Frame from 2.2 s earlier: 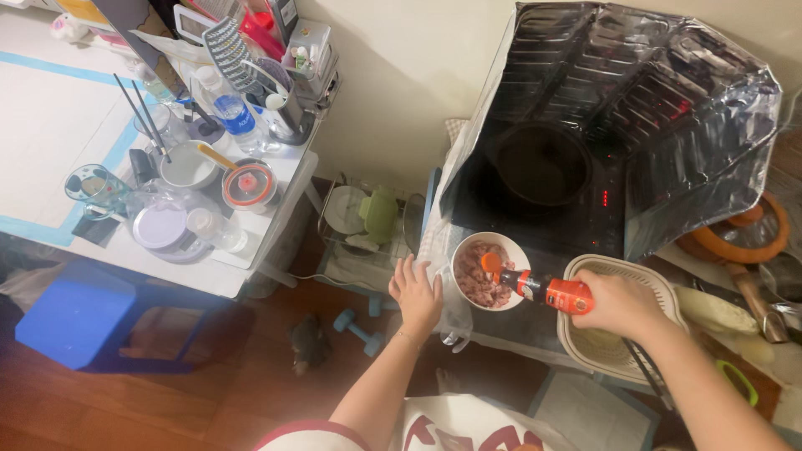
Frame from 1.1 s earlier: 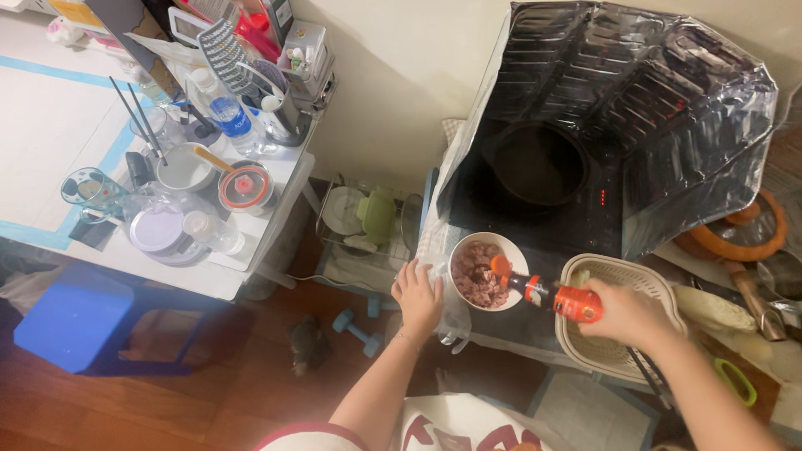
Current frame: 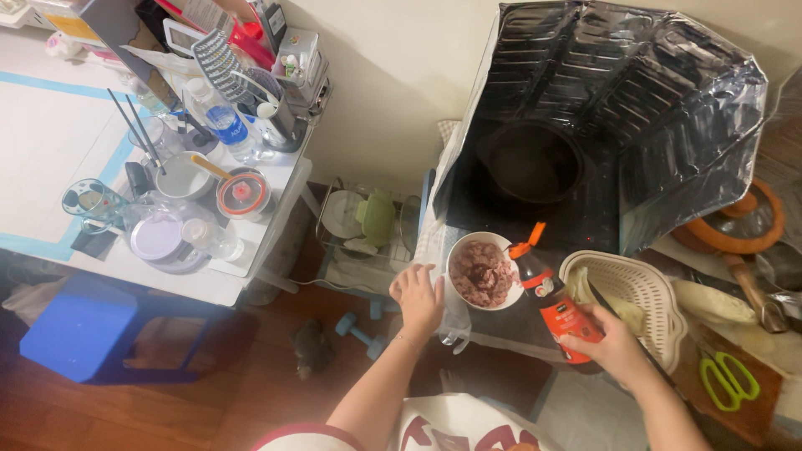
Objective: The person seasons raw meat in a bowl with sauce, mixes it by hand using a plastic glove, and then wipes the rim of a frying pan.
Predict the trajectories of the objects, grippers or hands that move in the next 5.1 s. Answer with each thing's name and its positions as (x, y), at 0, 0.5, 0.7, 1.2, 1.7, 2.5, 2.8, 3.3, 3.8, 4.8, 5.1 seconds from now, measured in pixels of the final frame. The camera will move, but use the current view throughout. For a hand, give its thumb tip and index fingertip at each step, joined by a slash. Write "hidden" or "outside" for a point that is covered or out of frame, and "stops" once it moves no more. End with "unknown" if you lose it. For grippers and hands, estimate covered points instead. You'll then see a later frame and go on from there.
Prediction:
sauce bottle with orange label and cap: (555, 304) (544, 309) (544, 308) (539, 302) (541, 304) (619, 310) (756, 275) (687, 234) (693, 230) stops
pair of black chopsticks: (601, 301) (601, 301) (601, 301) (601, 301) (601, 301) (601, 301) (601, 301) (601, 301) (601, 301) (767, 316) (770, 282)
clear plastic glove: (452, 321) (452, 321) (452, 321) (452, 321) (452, 321) (452, 321) (452, 321) (452, 321) (452, 321) (421, 337) (438, 334)
left hand: (442, 280)/(433, 265) (449, 295)/(433, 274) (449, 292)/(434, 269) (555, 339)/(525, 308) (534, 343)/(521, 304) (539, 329)/(534, 273) (448, 308)/(440, 284) (453, 334)/(424, 295) (453, 333)/(432, 293) (401, 324)/(394, 312) (416, 320)/(413, 306)
right hand: (564, 340)/(570, 312) (549, 343)/(557, 310) (542, 347)/(551, 314) (533, 347)/(547, 308) (540, 303)/(586, 267) (602, 315)/(630, 301) (737, 270)/(777, 269) (671, 223)/(695, 224) (670, 274)/(694, 271) (642, 358)/(644, 336) (661, 317)/(641, 292)

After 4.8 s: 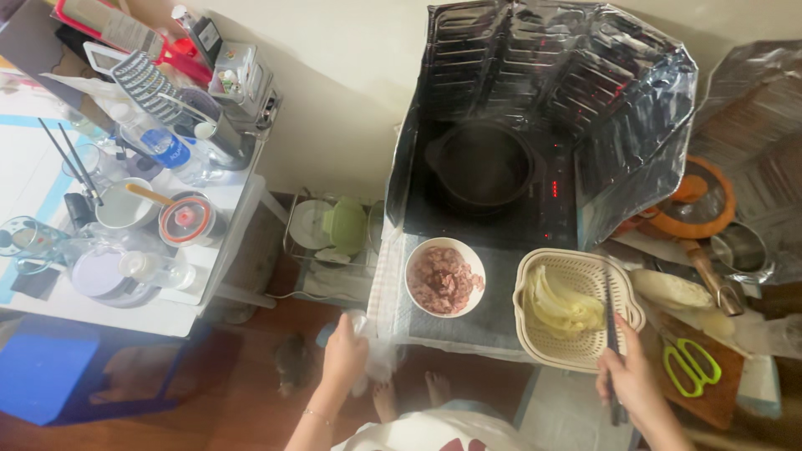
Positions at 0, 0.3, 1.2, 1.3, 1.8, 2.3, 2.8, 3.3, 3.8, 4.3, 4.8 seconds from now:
pair of black chopsticks: (612, 341) (587, 313) (469, 337) (468, 340) (477, 320) (476, 290) (474, 306) (477, 306) (484, 297) (475, 285) (491, 296)
clear plastic glove: (373, 351) (392, 345) (422, 349) (423, 346) (432, 339) (438, 333) (421, 328) (435, 348) (443, 343) stops
left hand: (361, 335)/(354, 324) (376, 330)/(373, 316) (434, 321)/(419, 288) (431, 320)/(421, 290) (433, 309)/(415, 281) (424, 304)/(410, 277) (412, 298)/(407, 278) (436, 316)/(411, 276) (437, 312)/(410, 274) stops
right hand: (605, 349)/(607, 326) (603, 313)/(583, 288) (474, 322)/(467, 313) (478, 329)/(470, 317) (488, 312)/(481, 309) (490, 280)/(480, 287) (485, 297)/(477, 308) (497, 303)/(486, 311) (504, 289)/(499, 304) (487, 276)/(475, 284) (507, 287)/(500, 283)

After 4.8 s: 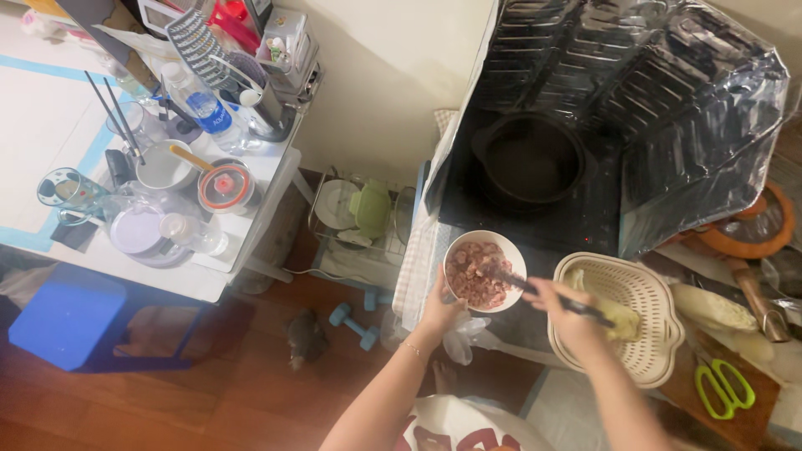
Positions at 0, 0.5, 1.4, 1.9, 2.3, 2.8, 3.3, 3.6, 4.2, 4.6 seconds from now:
pair of black chopsticks: (551, 297) (529, 315) (542, 309) (570, 314) (547, 290) (541, 323) (531, 317) (528, 274) (541, 297) (548, 287)
right hand: (540, 288)/(531, 282) (518, 311)/(512, 305) (535, 302)/(528, 294) (549, 301)/(543, 300) (544, 276)/(529, 279) (524, 314)/(517, 311) (521, 312)/(513, 305) (512, 266)/(501, 265) (527, 298)/(519, 296) (539, 283)/(531, 279)

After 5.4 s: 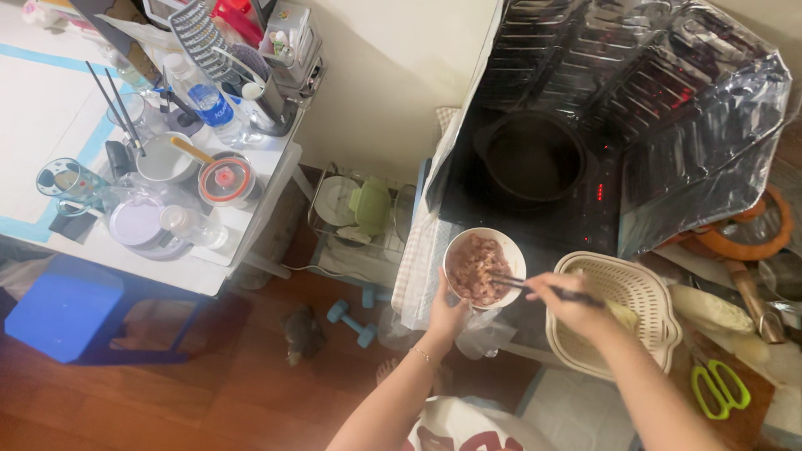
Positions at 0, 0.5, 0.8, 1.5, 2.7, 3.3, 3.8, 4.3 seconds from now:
pair of black chopsticks: (545, 289) (544, 293) (530, 285) (551, 296) (543, 307) (531, 308) (545, 301) (533, 293)
right hand: (532, 284)/(530, 285) (529, 291)/(529, 296) (508, 279)/(501, 274) (536, 293)/(528, 290) (531, 302)/(525, 298) (522, 306)/(516, 303) (537, 296)/(530, 294) (523, 287)/(520, 285)

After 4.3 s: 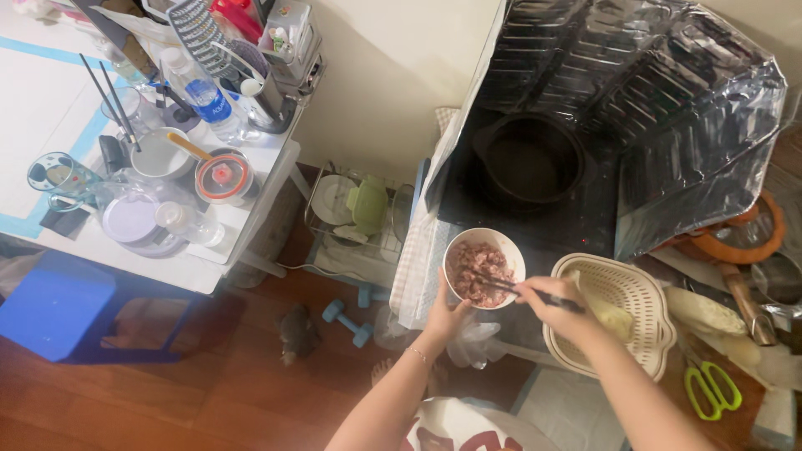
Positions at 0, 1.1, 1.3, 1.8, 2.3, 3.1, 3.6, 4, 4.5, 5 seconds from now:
pair of black chopsticks: (529, 293) (550, 287) (549, 291) (543, 279) (524, 308) (547, 285) (540, 286) (538, 284) (533, 283) (546, 303)
right hand: (520, 287)/(516, 285) (536, 286)/(531, 285) (538, 289)/(537, 291) (535, 272)/(526, 272) (515, 306)/(509, 307) (537, 279)/(533, 280) (533, 282)/(528, 283) (530, 281)/(525, 280) (519, 270)/(511, 274) (537, 295)/(531, 297)

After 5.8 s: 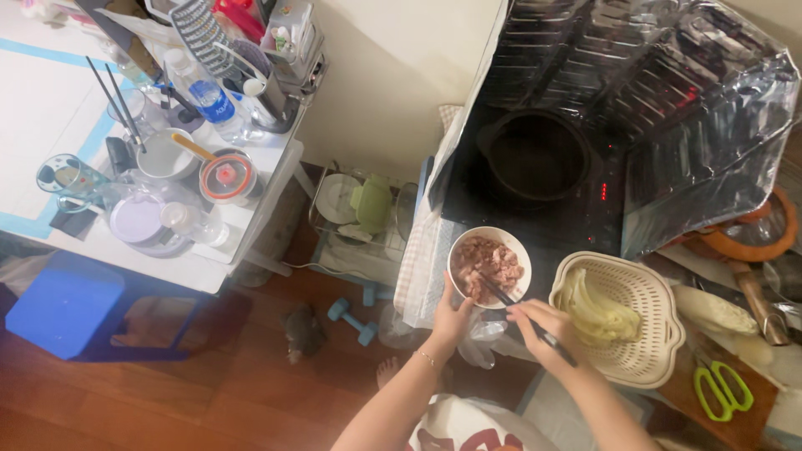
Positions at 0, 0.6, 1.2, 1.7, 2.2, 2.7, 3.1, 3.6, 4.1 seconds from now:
pair of black chopsticks: (528, 319) (522, 315) (543, 281) (571, 279) (529, 308) (533, 295) (546, 290) (542, 291) (560, 267)
right hand: (516, 312)/(511, 309) (514, 309)/(512, 308) (530, 272)/(523, 272) (560, 270)/(551, 272) (520, 308)/(517, 310) (520, 289)/(514, 289) (536, 281)/(531, 284) (532, 282)/(527, 284) (548, 255)/(536, 258)

